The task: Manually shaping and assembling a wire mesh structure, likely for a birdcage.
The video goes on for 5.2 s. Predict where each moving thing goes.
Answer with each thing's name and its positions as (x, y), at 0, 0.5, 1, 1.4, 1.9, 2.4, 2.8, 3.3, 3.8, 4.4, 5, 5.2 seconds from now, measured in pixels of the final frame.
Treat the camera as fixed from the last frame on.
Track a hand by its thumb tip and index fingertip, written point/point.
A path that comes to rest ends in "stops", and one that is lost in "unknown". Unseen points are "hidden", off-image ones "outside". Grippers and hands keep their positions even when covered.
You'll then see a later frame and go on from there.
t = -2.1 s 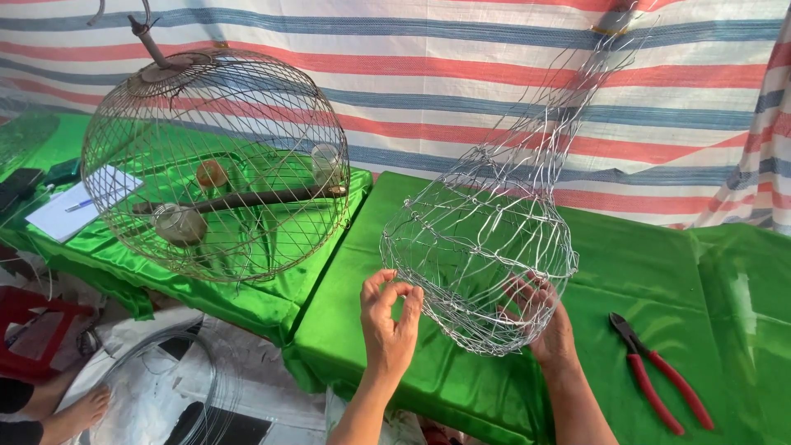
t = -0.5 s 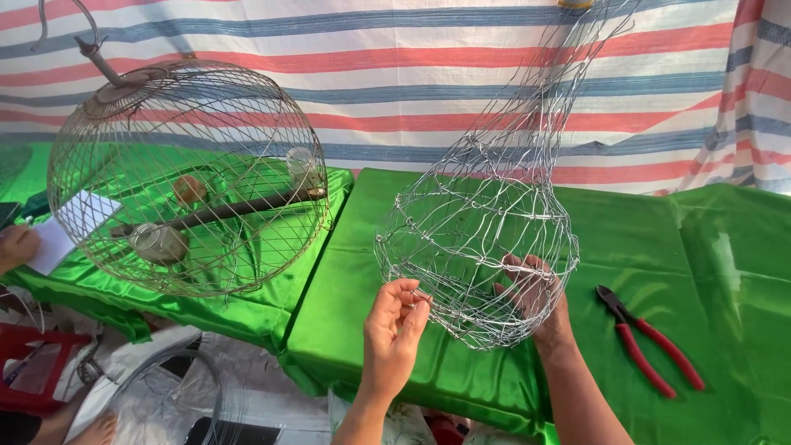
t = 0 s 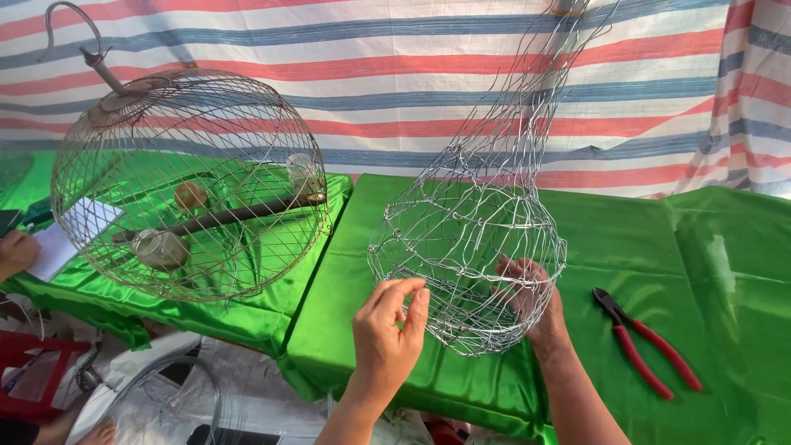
unfinished silver wire cage: (473, 241) (471, 245) (472, 247) (469, 249) (465, 250) (459, 253) (456, 255) (454, 251) stops
left hand: (423, 294)/(423, 284) (421, 295)/(426, 300) (422, 279)/(411, 247) (413, 280)/(402, 247) (411, 287)/(397, 249) (430, 301)/(397, 250) (444, 314)/(402, 263) (470, 323)/(451, 308) (476, 327)/(453, 327) (472, 324)/(455, 315) (468, 316)/(451, 333) (469, 315)/(451, 337)

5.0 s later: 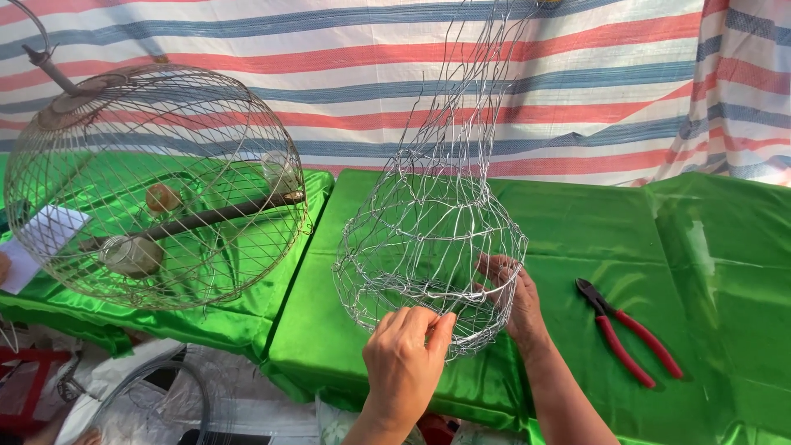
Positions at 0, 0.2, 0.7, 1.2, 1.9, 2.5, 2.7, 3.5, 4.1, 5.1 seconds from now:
unfinished silver wire cage: (433, 245) (433, 245) (435, 245) (443, 245) (469, 249) (487, 254) (442, 223) (452, 244) (467, 244) (474, 241)
left hand: (450, 315)/(432, 333) (450, 314)/(432, 337) (349, 317)/(317, 284) (349, 286)/(376, 276) (392, 315)/(407, 306) (418, 352)/(411, 301) (412, 334)/(383, 295) (451, 353)/(389, 325) (396, 365)/(400, 351) (440, 311)/(426, 281)
right hand: (504, 270)/(493, 260) (504, 270)/(493, 260) (506, 268)/(494, 259) (536, 279)/(518, 270) (550, 311)/(537, 285) (551, 314)/(547, 288) (521, 338)/(505, 299) (481, 357)/(504, 304) (500, 321)/(506, 284) (503, 278)/(486, 252)

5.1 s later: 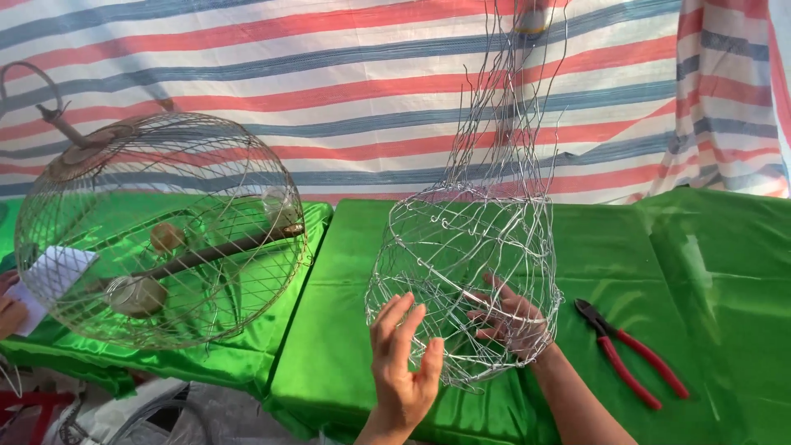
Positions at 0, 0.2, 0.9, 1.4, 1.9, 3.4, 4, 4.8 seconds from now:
unfinished silver wire cage: (470, 266) (472, 268) (494, 276) (520, 291) (541, 305) (449, 252) (442, 258) (436, 271)
left hand: (434, 341)/(419, 311) (449, 342)/(436, 316) (418, 339)/(393, 300) (456, 366)/(442, 321) (439, 359)/(432, 316) (397, 330)/(391, 315) (392, 332)/(388, 316) (389, 339)/(393, 319)
right hand: (500, 303)/(483, 276) (501, 303)/(482, 279) (508, 306)/(478, 279) (519, 306)/(480, 280) (510, 314)/(474, 287) (501, 306)/(512, 269) (491, 304)/(507, 269) (506, 337)/(533, 281)

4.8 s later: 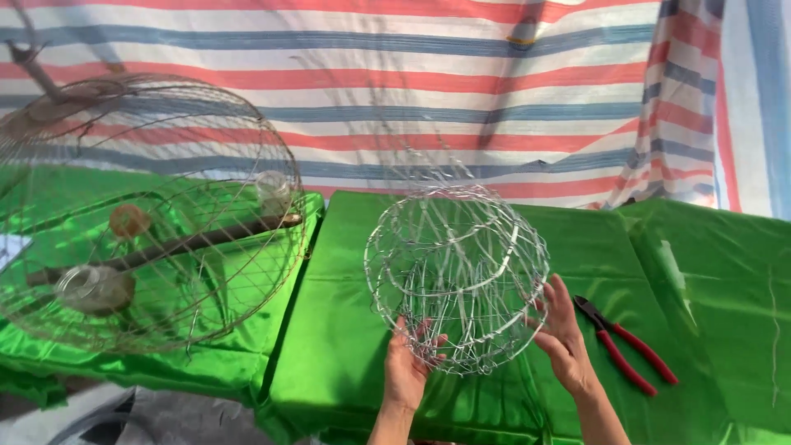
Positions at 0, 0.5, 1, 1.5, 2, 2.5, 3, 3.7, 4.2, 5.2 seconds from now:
unfinished silver wire cage: (455, 266) (458, 272) (464, 277) (467, 280) (463, 282) (466, 283) (468, 284) (470, 286) (483, 292) (471, 270)
left hand: (405, 334)/(400, 315) (389, 333)/(402, 317) (394, 334)/(406, 317) (396, 332)/(409, 318) (394, 331)/(411, 318) (395, 330)/(414, 318) (397, 330)/(418, 320) (401, 331)/(422, 321) (405, 331)/(434, 326) (411, 355)/(416, 312)
right hand: (537, 330)/(555, 277) (533, 309)/(536, 292) (531, 320)/(534, 331) (547, 321)/(549, 306) (531, 316)/(533, 317) (542, 301)/(549, 284) (545, 296)/(556, 268) (587, 293)/(585, 261) (596, 318)/(576, 285) (507, 343)/(505, 338)

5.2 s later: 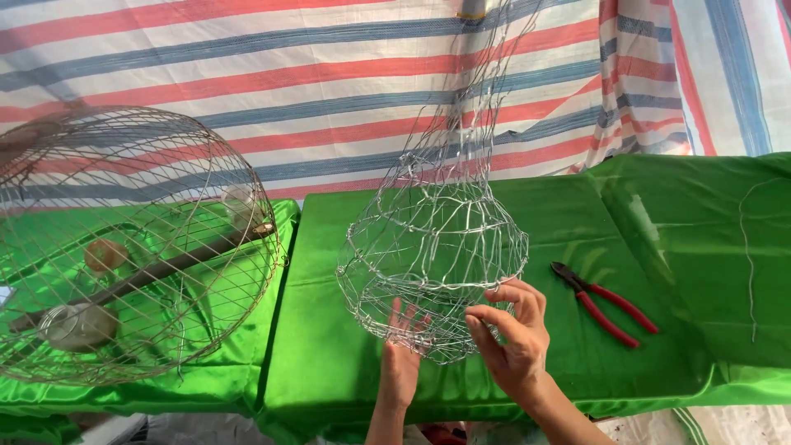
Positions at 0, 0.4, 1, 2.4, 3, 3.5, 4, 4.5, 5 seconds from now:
unfinished silver wire cage: (435, 251) (420, 258) (421, 260) (426, 269) (405, 268) (410, 243) (428, 219) (415, 213) (418, 213)
left hand: (389, 343)/(394, 301) (401, 335)/(402, 309) (401, 332)/(404, 318) (383, 337)/(415, 322) (381, 330)/(413, 316) (383, 307)/(410, 311) (393, 287)/(402, 282) (390, 280)/(407, 291) (392, 278)/(422, 289)
right hand: (470, 316)/(468, 312) (454, 335)/(452, 329) (492, 276)/(498, 255) (494, 322)/(488, 308) (444, 341)/(439, 329) (458, 335)/(472, 293) (456, 285)/(462, 262) (450, 268)/(451, 236) (454, 260)/(446, 236)

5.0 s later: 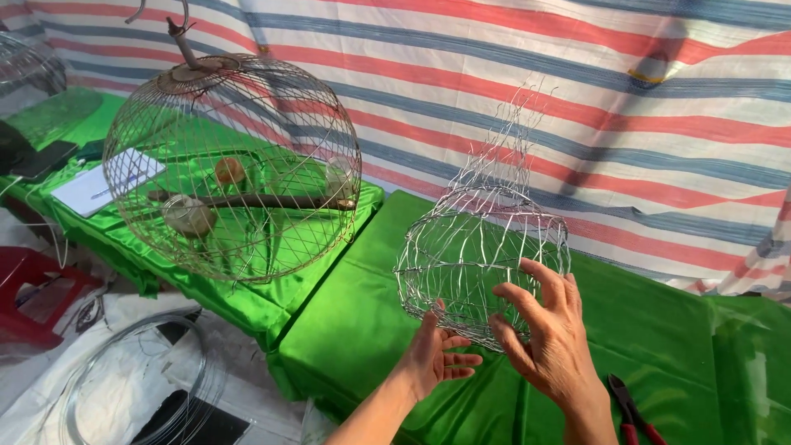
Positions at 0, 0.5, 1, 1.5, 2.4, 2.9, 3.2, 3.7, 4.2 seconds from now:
unfinished silver wire cage: (484, 255) (500, 260) (504, 263) (517, 266) (452, 233) (469, 236) (479, 237) (486, 241) (504, 252)
left hand: (432, 302)/(457, 327) (460, 366)/(460, 356) (440, 295)/(431, 270) (474, 326)/(450, 295) (459, 310)/(453, 277) (480, 331)/(491, 308) (447, 288)/(439, 270) (446, 280)/(435, 247) (479, 317)/(478, 280)
right hand: (495, 318)/(498, 291) (529, 320)/(531, 302) (545, 336)/(550, 322) (574, 346)/(573, 333) (519, 296)/(529, 267) (518, 295)/(522, 270) (534, 291)/(534, 269) (547, 292)/(548, 272) (507, 302)/(524, 271)

